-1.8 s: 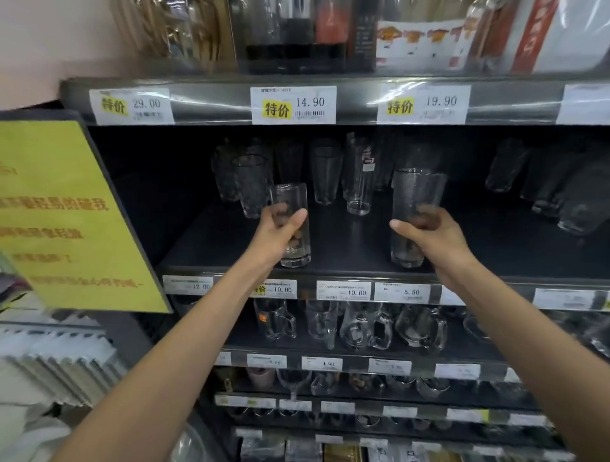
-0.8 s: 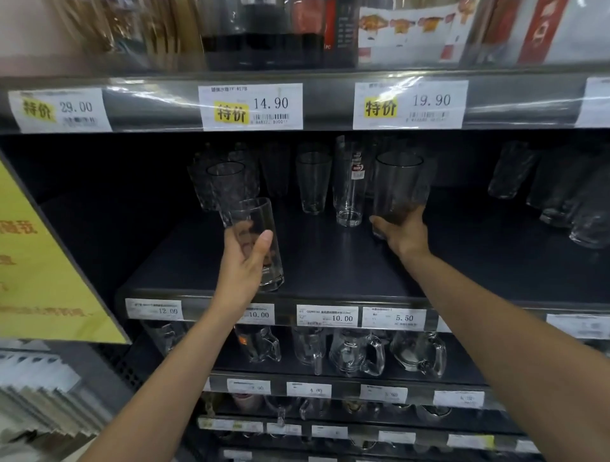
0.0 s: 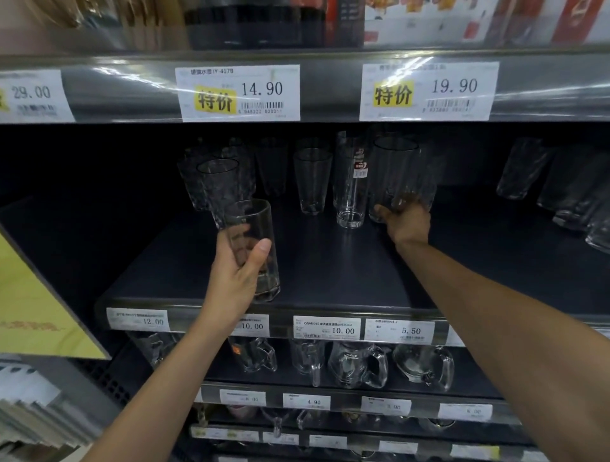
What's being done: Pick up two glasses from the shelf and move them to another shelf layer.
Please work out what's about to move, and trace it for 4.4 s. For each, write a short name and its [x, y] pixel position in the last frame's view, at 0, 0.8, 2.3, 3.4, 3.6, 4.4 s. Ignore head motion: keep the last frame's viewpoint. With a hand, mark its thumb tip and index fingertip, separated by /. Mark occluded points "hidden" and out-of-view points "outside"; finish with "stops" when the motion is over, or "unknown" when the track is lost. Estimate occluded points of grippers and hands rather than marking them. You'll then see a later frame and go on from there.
straight faceted clear glass: [254, 251] [254, 251] [268, 248] [477, 214] [476, 208] [462, 188]
left hand: [268, 241]/[255, 226] [269, 242]/[255, 227] [280, 248]/[269, 226] [497, 207]/[461, 196] [500, 208]/[460, 194] [476, 203]/[441, 199]
right hand: [375, 205]/[396, 201] [381, 203]/[399, 203] [400, 225]/[402, 229] [553, 282]/[520, 253] stops

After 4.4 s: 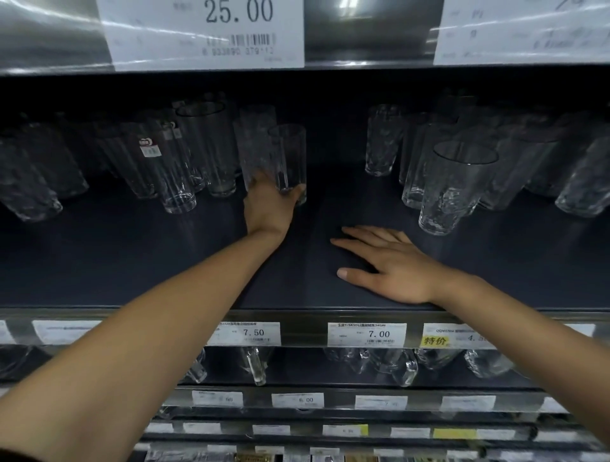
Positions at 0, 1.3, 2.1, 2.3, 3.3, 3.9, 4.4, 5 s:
straight faceted clear glass: [289, 165] [297, 138] [295, 138] [295, 138] [297, 149] stops
tapered hammered-texture glass: [454, 188] [454, 188] [454, 188] [454, 188] [454, 188] [454, 188] [451, 183] [466, 195]
diamond-patterned clear glass: [589, 177] [589, 177] [589, 177] [589, 177] [589, 177] [589, 177] outside [607, 186]
left hand: [303, 182]/[271, 178] [300, 157]/[285, 157] [297, 156]/[287, 154] [297, 158]/[286, 157] [335, 238]/[334, 233] [462, 238]/[425, 215] [485, 209]/[426, 188] [489, 219]/[442, 202]
right hand: [342, 270]/[331, 236] [342, 268]/[325, 235] [342, 267]/[326, 236] [342, 269]/[326, 236] [413, 260]/[402, 251] outside [590, 199]/outside [587, 201]/[595, 190]

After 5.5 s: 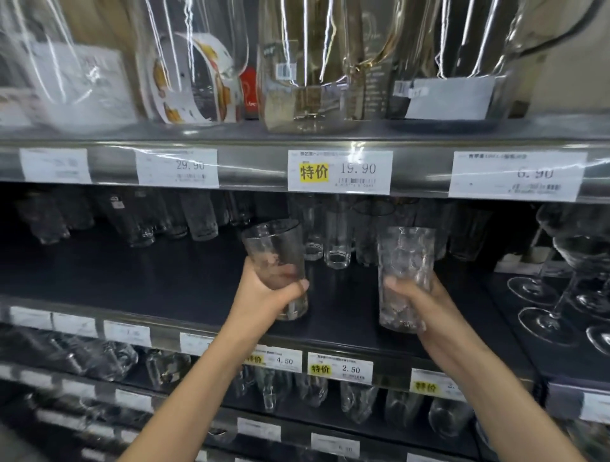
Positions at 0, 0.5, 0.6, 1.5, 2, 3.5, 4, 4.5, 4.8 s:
tapered hammered-texture glass: [279, 269] [80, 347] [16, 366] outside outside outside outside outside outside
diamond-patterned clear glass: [405, 278] [200, 315] [148, 324] outside outside outside outside [4, 216] [6, 215]
left hand: [305, 284]/[281, 257] [99, 324]/[92, 306] [30, 340]/[34, 323] outside outside outside outside outside outside
right hand: [379, 282]/[387, 258] [188, 303]/[197, 291] [131, 316]/[155, 292] outside outside outside outside/[12, 241] [9, 237]/[24, 237] [9, 234]/[22, 236]

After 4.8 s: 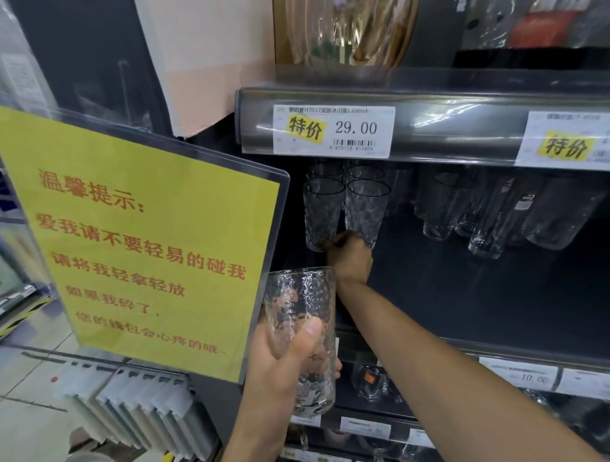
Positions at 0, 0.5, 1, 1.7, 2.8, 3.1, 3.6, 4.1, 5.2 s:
tapered hammered-texture glass: [304, 340] [303, 337] [302, 343] [327, 345] [450, 254] [446, 246] [429, 223] [409, 211] [408, 203]
left hand: [320, 329]/[307, 302] [318, 325]/[313, 309] [317, 331]/[304, 311] [343, 325]/[320, 306] [460, 264]/[414, 237] [456, 255]/[411, 238] [431, 239]/[396, 241] [407, 222]/[388, 244] [403, 217]/[390, 240]
right hand: [323, 240]/[333, 242] [325, 238]/[334, 243] [326, 237]/[335, 243] [329, 273]/[333, 277] [524, 365]/[484, 302] [511, 363]/[483, 302] [510, 362]/[484, 301] stops

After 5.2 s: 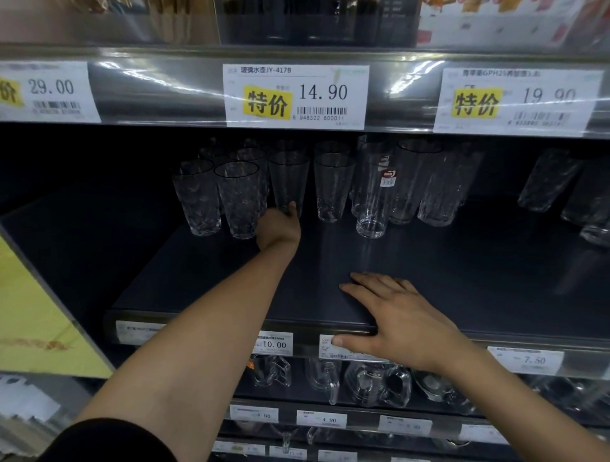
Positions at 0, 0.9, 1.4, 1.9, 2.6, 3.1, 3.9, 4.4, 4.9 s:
left hand: [292, 200]/[285, 225] [305, 236]/[310, 238] [371, 311]/[387, 302] outside outside outside outside outside outside
right hand: [334, 337]/[337, 278] [335, 331]/[338, 285] [557, 389]/[536, 349] outside outside outside outside outside outside

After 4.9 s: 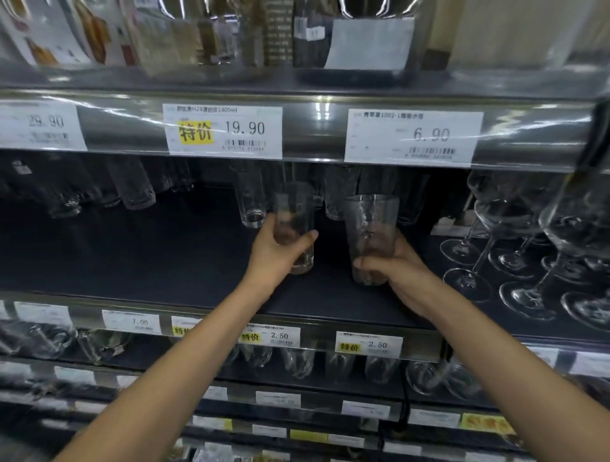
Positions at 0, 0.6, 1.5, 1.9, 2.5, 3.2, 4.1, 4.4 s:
straight faceted clear glass: [295, 229] [180, 372] outside outside outside outside outside outside
tapered hammered-texture glass: [371, 239] [350, 350] outside outside outside outside outside outside
left hand: [314, 232]/[297, 220] [181, 351]/[212, 315] outside outside outside outside outside outside
right hand: [352, 265]/[361, 235] [363, 331]/[312, 314] outside outside outside outside outside outside

